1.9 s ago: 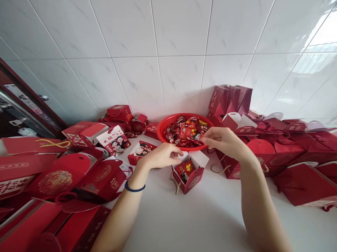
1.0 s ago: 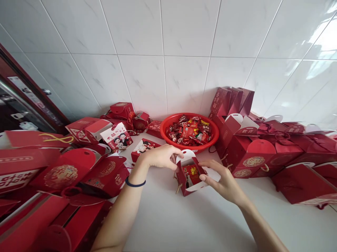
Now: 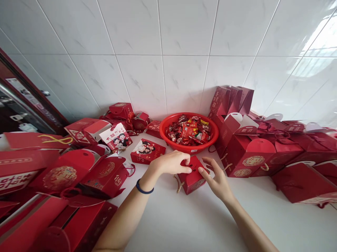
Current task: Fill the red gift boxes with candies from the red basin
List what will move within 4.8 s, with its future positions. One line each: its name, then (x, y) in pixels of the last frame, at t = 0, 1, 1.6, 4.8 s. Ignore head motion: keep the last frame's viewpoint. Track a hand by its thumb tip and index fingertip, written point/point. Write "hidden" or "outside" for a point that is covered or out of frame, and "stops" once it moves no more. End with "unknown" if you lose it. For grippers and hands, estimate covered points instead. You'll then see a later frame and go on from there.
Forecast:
red gift box with gold rope handles: (191, 175) (194, 177) (199, 180) (231, 187)
left hand: (191, 170)/(185, 169) (193, 174)/(188, 169) (210, 163)/(211, 151) (230, 196)/(227, 162)
right hand: (200, 166)/(200, 160) (213, 163)/(213, 163) (209, 165)/(210, 167) outside

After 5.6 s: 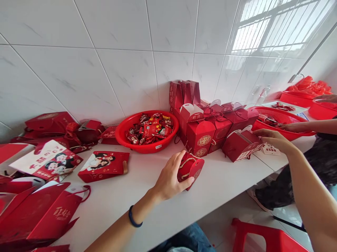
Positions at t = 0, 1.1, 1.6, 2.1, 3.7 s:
red gift box with gold rope handles: (190, 170) (192, 170) (218, 155) (289, 161) hidden
left hand: (191, 177)/(186, 151) (193, 177)/(187, 151) (227, 169)/(211, 140) (293, 183)/(282, 141) (261, 165)/(265, 155)
right hand: (259, 137)/(253, 134) (256, 133)/(254, 136) (237, 173)/(240, 153) (266, 166)/(293, 146) unknown

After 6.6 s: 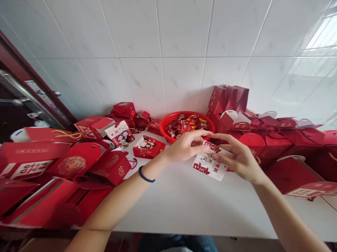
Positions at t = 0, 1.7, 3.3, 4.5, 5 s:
red gift box with gold emblem and red cord handles: (75, 162) hidden (155, 158) (189, 170) (185, 168)
left hand: (210, 149)/(214, 135) (134, 99)/(133, 101) (155, 157)/(172, 146) (188, 159)/(185, 150) (184, 177)/(184, 151)
right hand: (214, 155)/(210, 137) (193, 161)/(192, 166) (197, 157)/(192, 151) (195, 164)/(190, 158) (191, 174)/(188, 152)

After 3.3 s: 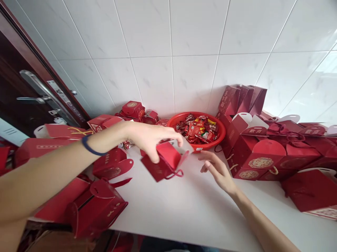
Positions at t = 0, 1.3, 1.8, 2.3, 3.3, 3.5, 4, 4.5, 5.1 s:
red gift box with gold emblem and red cord handles: (162, 161) (196, 174) (192, 172) (192, 171) stops
left hand: (162, 161)/(180, 150) (196, 163)/(192, 153) (191, 182)/(191, 154) unknown
right hand: (205, 162)/(200, 154) (204, 170)/(198, 162) (198, 179)/(195, 156) (197, 139)/(200, 137) (194, 145)/(187, 140) (189, 140)/(186, 140) (193, 125)/(193, 126) (197, 122)/(198, 124) (188, 124)/(188, 123)

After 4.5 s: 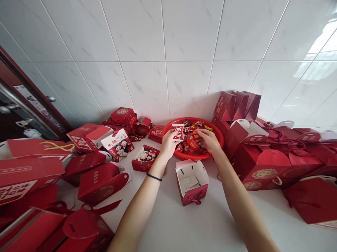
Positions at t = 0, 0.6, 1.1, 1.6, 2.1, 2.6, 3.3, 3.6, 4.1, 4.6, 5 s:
handful of red and white wrapped candies: (179, 132) (181, 134) (175, 131) (175, 131) (179, 133) (179, 139) (181, 145) (182, 146) (191, 146) (190, 188) (190, 188)
small red wrapped candies: hidden hidden hidden (192, 137) (195, 163) (195, 157) (188, 188) (188, 188) (188, 188) hidden hidden
left hand: (179, 130)/(177, 132) (188, 135)/(185, 131) (184, 136)/(178, 130) (183, 134)/(178, 129) (188, 139)/(185, 131) (184, 146)/(185, 138) (192, 155)/(190, 143) (187, 143)/(187, 144) (192, 151)/(192, 138) (182, 167)/(182, 165) (184, 175)/(181, 174)
right hand: (195, 130)/(195, 131) (186, 133)/(186, 131) (192, 135)/(188, 135) (189, 137)/(192, 139) (190, 155)/(197, 157) (196, 160)/(191, 154) (196, 151)/(196, 150) (194, 156)/(192, 157) (196, 146)/(200, 147) (195, 161)/(191, 162) (203, 180)/(197, 169)

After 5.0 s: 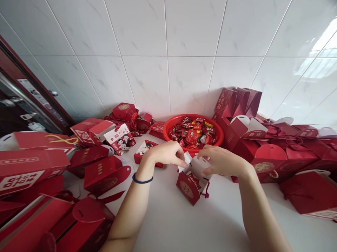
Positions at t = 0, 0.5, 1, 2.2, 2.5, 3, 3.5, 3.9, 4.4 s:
red gift box with gold emblem and red cord handles: (193, 181) (193, 179) (193, 180) (193, 182) (195, 182) (198, 181) (215, 185) (217, 189) (224, 185)
left hand: (185, 168)/(182, 167) (182, 179)/(184, 166) (193, 187)/(198, 171) (193, 184)/(189, 168) (194, 183)/(189, 168) (198, 179)/(191, 167) (224, 167)/(222, 154) (231, 176)/(229, 156) (228, 180)/(220, 154)
right hand: (202, 172)/(197, 163) (209, 181)/(201, 162) (201, 169)/(201, 152) (204, 181)/(209, 186) (209, 179)/(213, 182) (226, 166)/(216, 159) (213, 169)/(212, 160) (215, 171)/(214, 167) (231, 167)/(227, 171)

